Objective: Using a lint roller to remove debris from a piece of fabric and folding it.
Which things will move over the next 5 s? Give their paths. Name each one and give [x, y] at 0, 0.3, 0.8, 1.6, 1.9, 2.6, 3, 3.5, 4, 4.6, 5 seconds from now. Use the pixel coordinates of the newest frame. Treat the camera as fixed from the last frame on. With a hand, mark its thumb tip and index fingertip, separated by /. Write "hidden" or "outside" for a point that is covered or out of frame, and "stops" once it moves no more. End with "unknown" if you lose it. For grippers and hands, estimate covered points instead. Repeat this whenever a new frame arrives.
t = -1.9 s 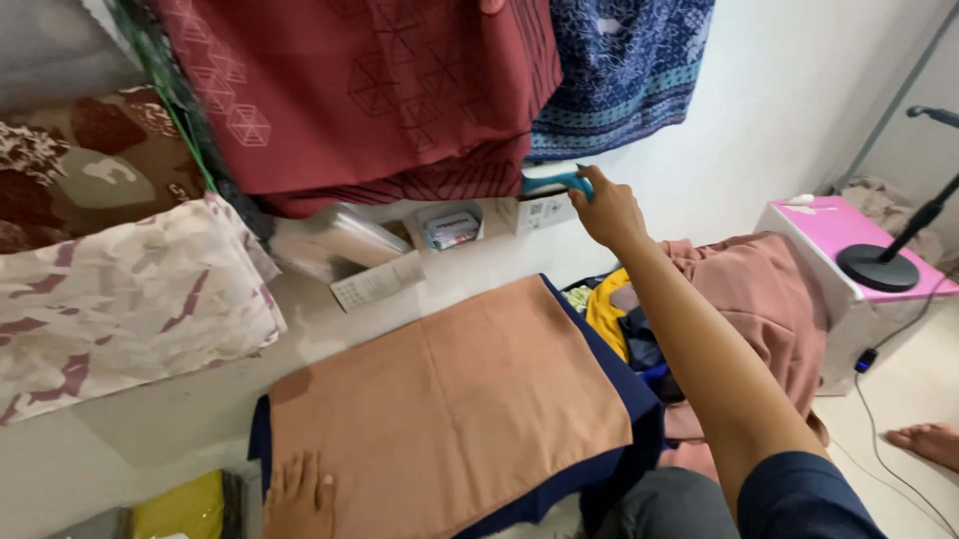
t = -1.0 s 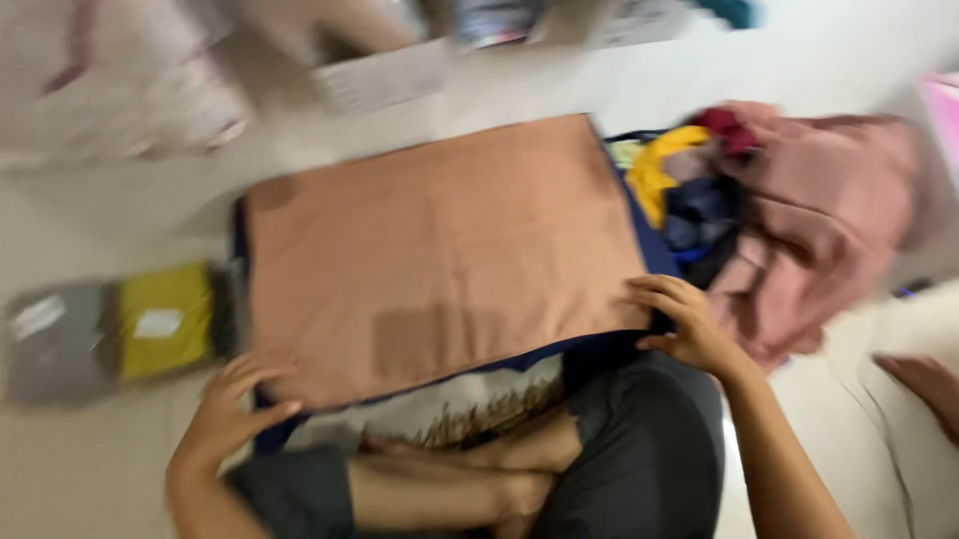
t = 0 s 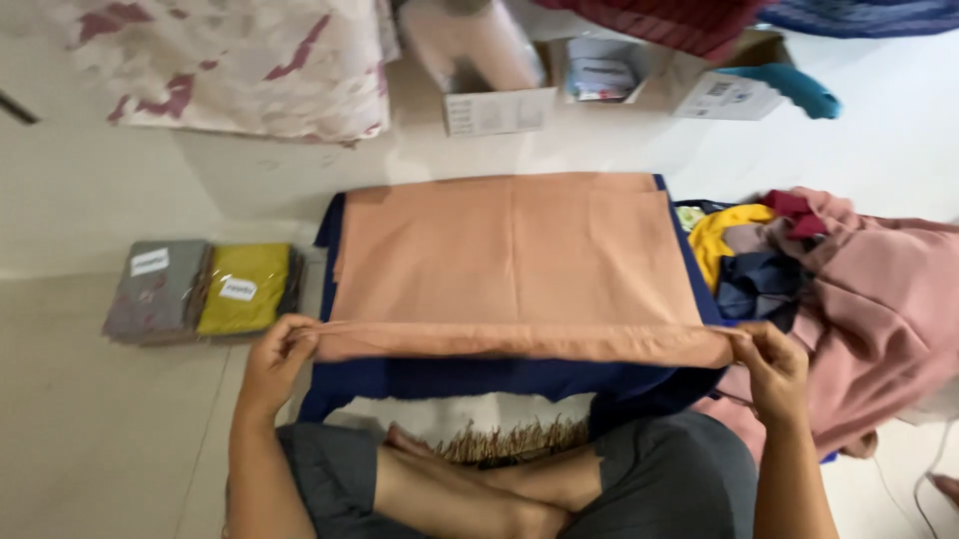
peach fabric: [515, 273] [517, 280] [509, 264] [513, 309] [506, 297] [498, 298] [506, 308] [516, 298] stops
left hand: [314, 334]/[318, 330] [342, 275]/[339, 271] [363, 238]/[356, 237] [303, 336]/[300, 342] [322, 228]/[323, 233] [353, 214]/[345, 217] [362, 215]/[354, 211] [360, 199]/[356, 200] [379, 226]/[375, 228] [380, 218]/[370, 211] [353, 221]/[368, 201]
right hand: [735, 334]/[731, 338] [704, 266]/[707, 263] [660, 213]/[662, 211] [750, 336]/[747, 337] [701, 213]/[703, 212] [635, 184]/[641, 188] [637, 185]/[645, 182] [648, 186]/[650, 192] [650, 187]/[651, 193] [650, 187]/[653, 192] [660, 189]/[660, 192]

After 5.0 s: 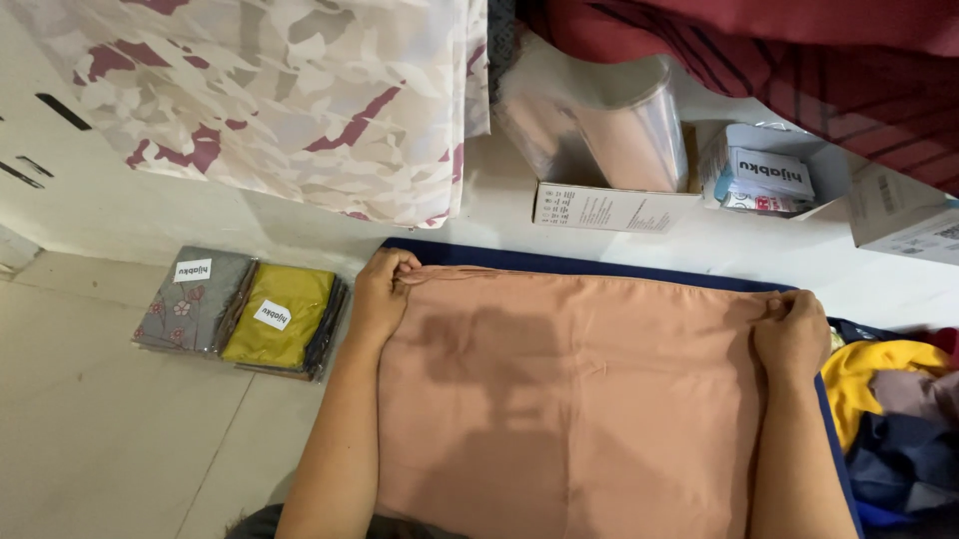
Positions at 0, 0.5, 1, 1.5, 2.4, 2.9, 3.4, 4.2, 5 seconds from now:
peach fabric: [569, 407] [567, 409] [567, 412] [563, 413] [556, 413] [571, 435] outside hidden [560, 402]
left hand: [397, 286]/[417, 268] [400, 287]/[425, 269] [408, 289]/[431, 279] [427, 286]/[412, 292] [417, 270]/[411, 270] [393, 282]/[381, 281] [149, 438]/[108, 451] unknown
right hand: [783, 306]/[781, 308] [779, 306]/[778, 308] [777, 305]/[777, 307] [777, 306]/[776, 308] [788, 293]/[793, 299] [915, 339]/[922, 332] outside unknown

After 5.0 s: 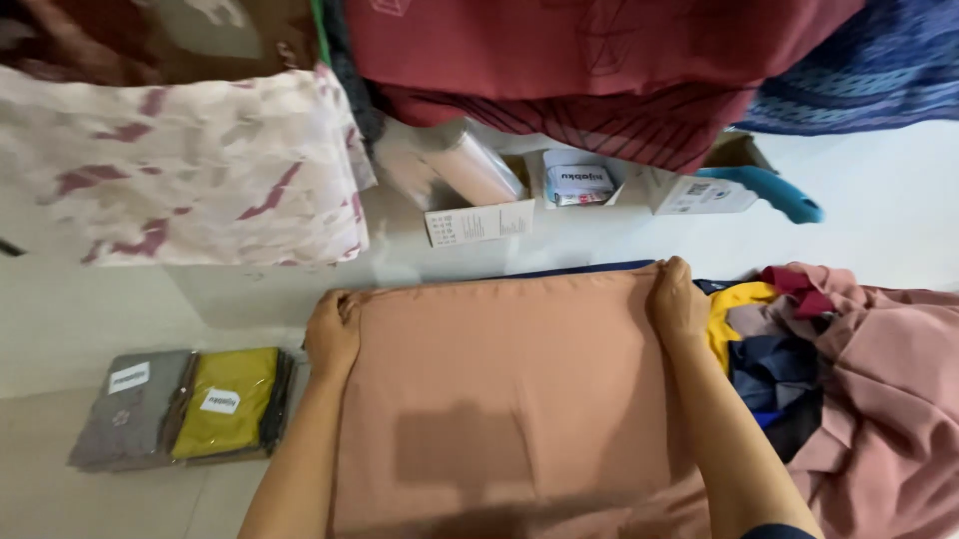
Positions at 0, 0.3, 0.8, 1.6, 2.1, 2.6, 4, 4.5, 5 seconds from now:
peach fabric: [512, 412] [512, 415] [535, 430] [535, 430] [540, 445] [541, 441] [542, 430] stops
blue lint roller: [749, 177] [749, 177] [749, 177] [749, 177] [749, 177] [749, 177] [810, 165] [446, 487] [369, 406]
left hand: [351, 303]/[347, 296] [359, 322]/[354, 318] [358, 355]/[324, 307] [307, 427]/[302, 413] [306, 433]/[302, 424] [391, 452]/[380, 455] [292, 442]/[295, 432] [300, 444]/[305, 428] [308, 443]/[306, 432]
right hand: [663, 267]/[670, 272] [642, 278]/[656, 284] [722, 278]/[718, 281] [791, 180]/[819, 148] outside outside [840, 216]/[856, 197] [488, 519]/[473, 479] [405, 431]/[389, 404]

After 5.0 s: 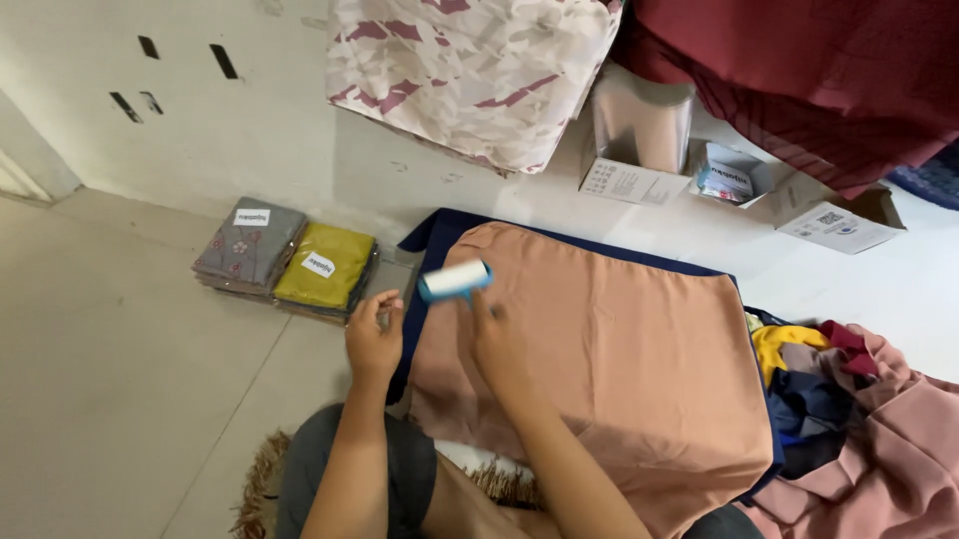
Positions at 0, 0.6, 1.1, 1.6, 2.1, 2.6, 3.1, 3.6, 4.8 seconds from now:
blue lint roller: [462, 289] [530, 346] [501, 256] [601, 383] [567, 268] [638, 396] [609, 274] [689, 423] [716, 327]
left hand: [398, 304]/[397, 295] [451, 317]/[446, 295] [449, 319]/[444, 295] [453, 323]/[443, 296] [449, 324]/[440, 296] [448, 324]/[439, 297] [447, 324]/[437, 297] [445, 325]/[436, 300] [432, 326]/[424, 297]
right hand: [480, 321]/[475, 295] [545, 389]/[546, 357] [513, 287]/[513, 269] [605, 434]/[617, 397] [571, 302]/[580, 275] [639, 453]/[654, 416] [613, 308]/[620, 281] [689, 480]/[705, 443] [717, 359]/[732, 339]

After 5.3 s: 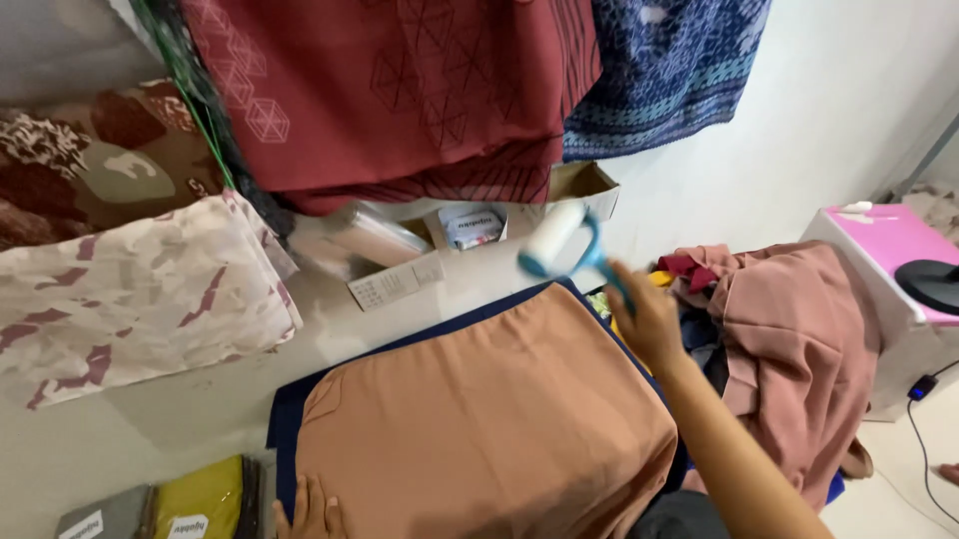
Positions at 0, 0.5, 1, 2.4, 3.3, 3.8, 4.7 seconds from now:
blue lint roller: [571, 247] [578, 195] [596, 192] [608, 195] stops
left hand: [334, 502]/[324, 489] [333, 501]/[315, 480] [321, 451]/[318, 435] [336, 401]/[319, 392] [361, 409]/[345, 380] [345, 406]/[347, 374] [368, 412]/[358, 406]
right hand: [610, 290]/[613, 263] [601, 196]/[605, 178] [619, 249]/[620, 238] [580, 294]/[580, 291] [610, 287]/[609, 284] [615, 288]/[613, 287] [628, 288]/[627, 285]

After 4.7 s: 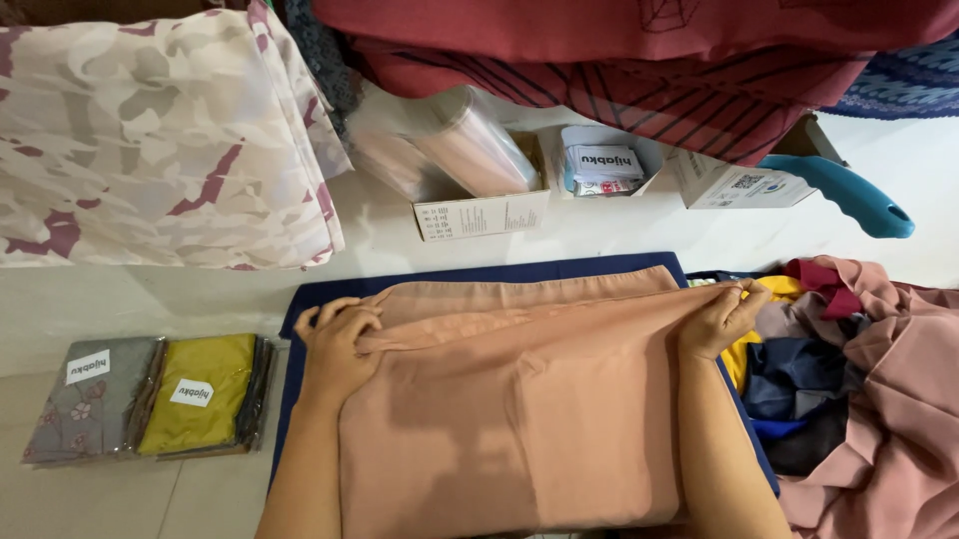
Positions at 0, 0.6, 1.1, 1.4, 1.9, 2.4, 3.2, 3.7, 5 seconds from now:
peach fabric: [512, 407] [508, 408] [506, 402] [505, 403] [508, 413] outside hidden outside [502, 414]
left hand: [384, 341]/[376, 332] [348, 321]/[356, 309] [347, 323]/[343, 318] [346, 326]/[349, 319] [326, 336]/[333, 319] outside unknown
right hand: [740, 289]/[739, 285] [733, 284]/[732, 280] [682, 277]/[681, 273] [669, 283]/[668, 280] [684, 289]/[686, 277] [941, 498]/[918, 500] unknown

